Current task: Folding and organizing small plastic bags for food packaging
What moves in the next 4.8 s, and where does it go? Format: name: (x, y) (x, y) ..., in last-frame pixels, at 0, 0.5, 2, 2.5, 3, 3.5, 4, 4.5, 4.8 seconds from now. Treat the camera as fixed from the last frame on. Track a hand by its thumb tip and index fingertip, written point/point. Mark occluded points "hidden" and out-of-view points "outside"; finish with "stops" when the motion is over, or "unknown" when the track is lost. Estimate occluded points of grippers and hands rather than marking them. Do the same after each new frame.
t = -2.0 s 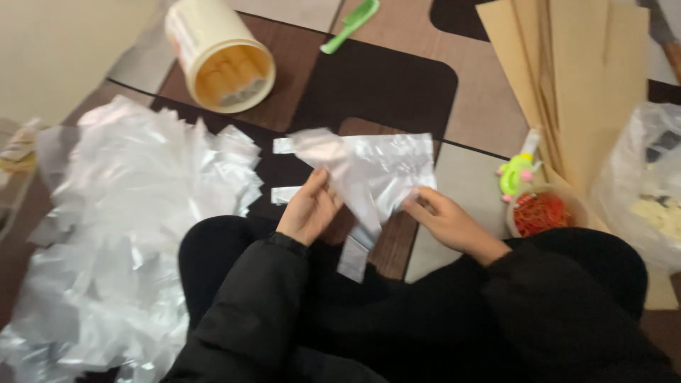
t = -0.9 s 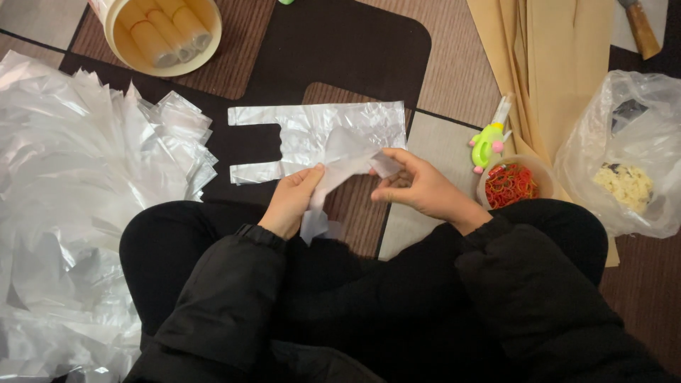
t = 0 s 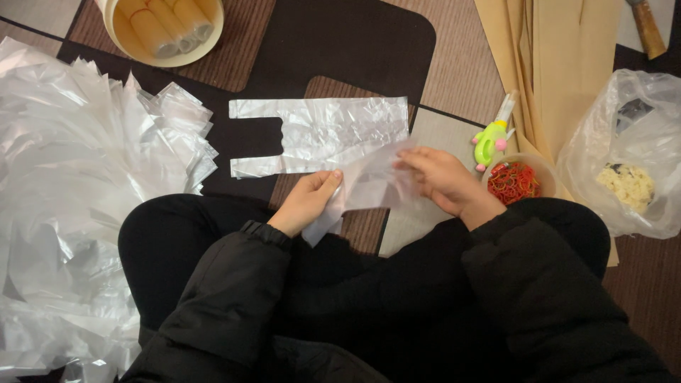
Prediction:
translucent white plastic bag: (367, 183) (402, 190) (357, 158) (333, 135) (341, 137) stops
left hand: (340, 174)/(347, 189) (364, 244)/(350, 195) (309, 181)/(306, 177) (249, 103)/(234, 89) (271, 164)/(267, 154) (278, 179)/(272, 161) (287, 178)/(274, 156) (286, 177)/(276, 158) (290, 181)/(276, 157)
right hand: (401, 152)/(401, 158) (453, 124)/(454, 118) (399, 142)/(398, 113) (396, 148)/(394, 117) (399, 145)/(399, 118) (400, 148)/(397, 121) (396, 157)/(415, 131) (401, 170)/(412, 141) (388, 183)/(411, 143)

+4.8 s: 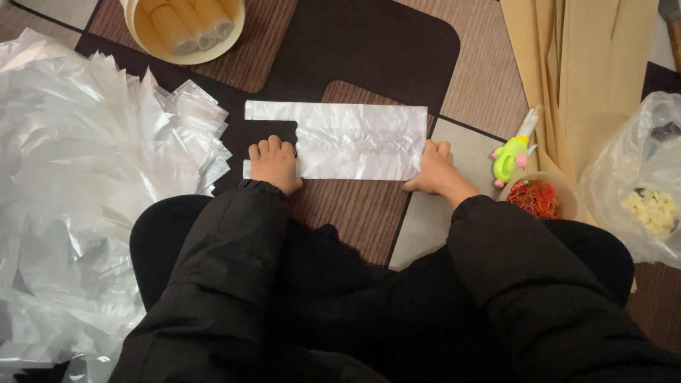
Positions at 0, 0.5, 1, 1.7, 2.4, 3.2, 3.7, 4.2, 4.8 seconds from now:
translucent white plastic bag: hidden hidden hidden hidden outside (361, 195) (352, 184) (357, 198) (364, 163)
left hand: (299, 183)/(286, 157) (302, 183)/(286, 155) (97, 207)/(89, 202) (15, 246)/outside outside (349, 169)/(351, 165) (337, 162)/(343, 160) (351, 179)/(361, 179) (299, 176)/(300, 166)
right hand: (399, 190)/(425, 151) (401, 190)/(427, 152) (475, 159)/(506, 124) (463, 177)/(480, 152) (447, 185)/(458, 159) (410, 179)/(406, 160) (415, 173)/(408, 163) (424, 161)/(431, 125) (441, 132)/(440, 129)

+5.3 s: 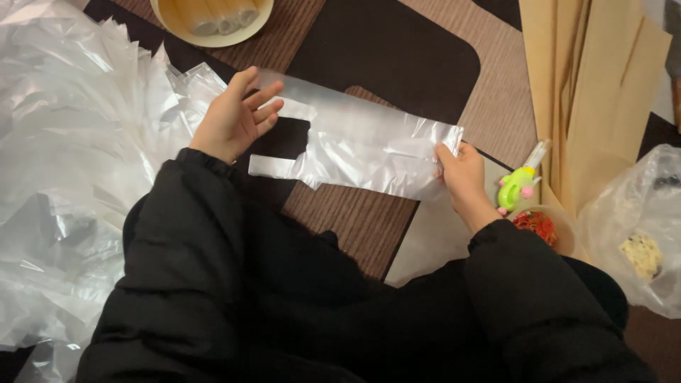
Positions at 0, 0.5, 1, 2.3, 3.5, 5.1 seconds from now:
left hand: (257, 72)/(259, 81) (312, 179)/(306, 150) (291, 162)/(281, 150) (319, 158)/(308, 147) (378, 156)/(379, 125) (33, 243)/(42, 252)
right hand: (439, 146)/(442, 151) (433, 146)/(446, 141) (431, 161)/(443, 142) (430, 168)/(441, 151) (402, 148)/(407, 125) (524, 198)/(542, 173)

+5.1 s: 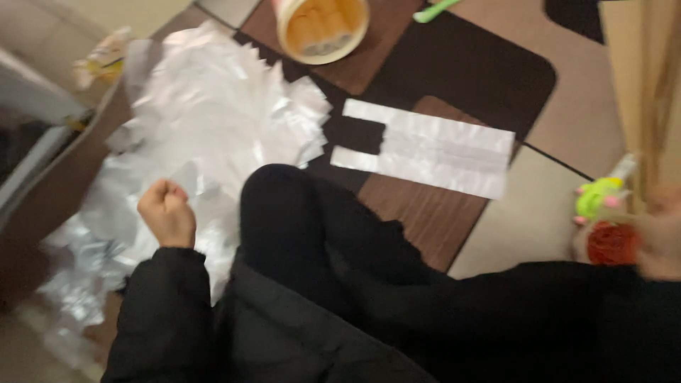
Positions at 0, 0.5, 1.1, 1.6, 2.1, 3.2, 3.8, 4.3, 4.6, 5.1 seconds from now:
translucent white plastic bag: hidden hidden (173, 171) (447, 166) (460, 169) (440, 133) (439, 148) (436, 125) (425, 69) (423, 145)
left hand: (181, 194)/(185, 201) (194, 191)/(188, 186) (139, 141)/(147, 159) (451, 156)/(425, 164) (427, 175)/(422, 161) (356, 72)/(364, 67) (388, 146)/(383, 132) (372, 127)/(365, 124) (357, 80)/(349, 74) (364, 148)/(361, 142)

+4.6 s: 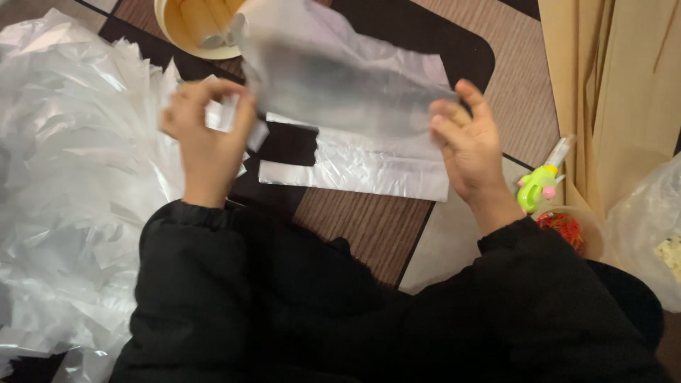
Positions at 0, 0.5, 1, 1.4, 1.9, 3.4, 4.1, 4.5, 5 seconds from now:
translucent white plastic bag: (340, 80) (356, 156) (365, 160) (376, 160) stops
left hand: (257, 102)/(245, 97) (291, 163)/(287, 155) (311, 166)/(304, 135) (311, 170)/(306, 131) (303, 168)/(304, 133) (302, 178)/(300, 167) (271, 154)/(269, 142) (304, 192)/(302, 167) (300, 185)/(302, 168)
right hand: (435, 121)/(459, 88) (425, 160)/(424, 135) (440, 170)/(437, 130) (448, 175)/(449, 140) (431, 180)/(446, 150) (419, 188)/(446, 153) (420, 188)/(445, 153) (420, 189)/(446, 152) (446, 175)/(459, 159)

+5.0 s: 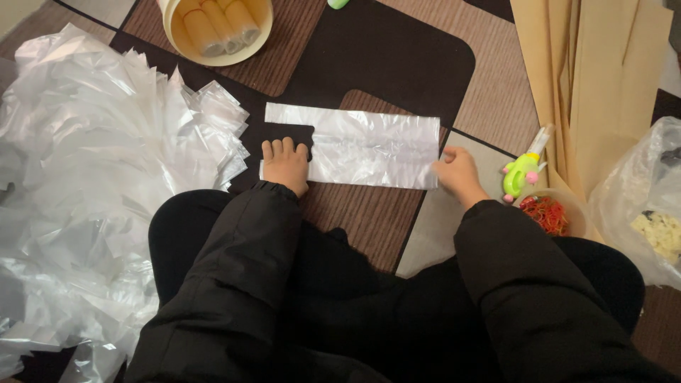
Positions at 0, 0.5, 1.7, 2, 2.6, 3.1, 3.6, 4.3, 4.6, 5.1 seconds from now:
translucent white plastic bag: hidden hidden hidden hidden (22, 173) (326, 167) (374, 188) (339, 173) (326, 175) (364, 185)
left hand: (296, 179)/(298, 162) (302, 168)/(304, 144) (297, 141)/(288, 125) (158, 161)/(149, 151) (55, 177)/(70, 183) (327, 170)/(319, 177) (371, 186)/(376, 200) (279, 148)/(270, 129) (228, 131)/(241, 127) (235, 120)/(280, 138)
right hand: (434, 165)/(445, 150) (433, 170)/(444, 156) (452, 149)/(458, 136) (524, 135)/(531, 115) (493, 160)/(492, 150) (416, 200)/(413, 181) (397, 205)/(389, 187) (412, 192)/(405, 185) (412, 197)/(403, 184) (439, 171)/(434, 168)

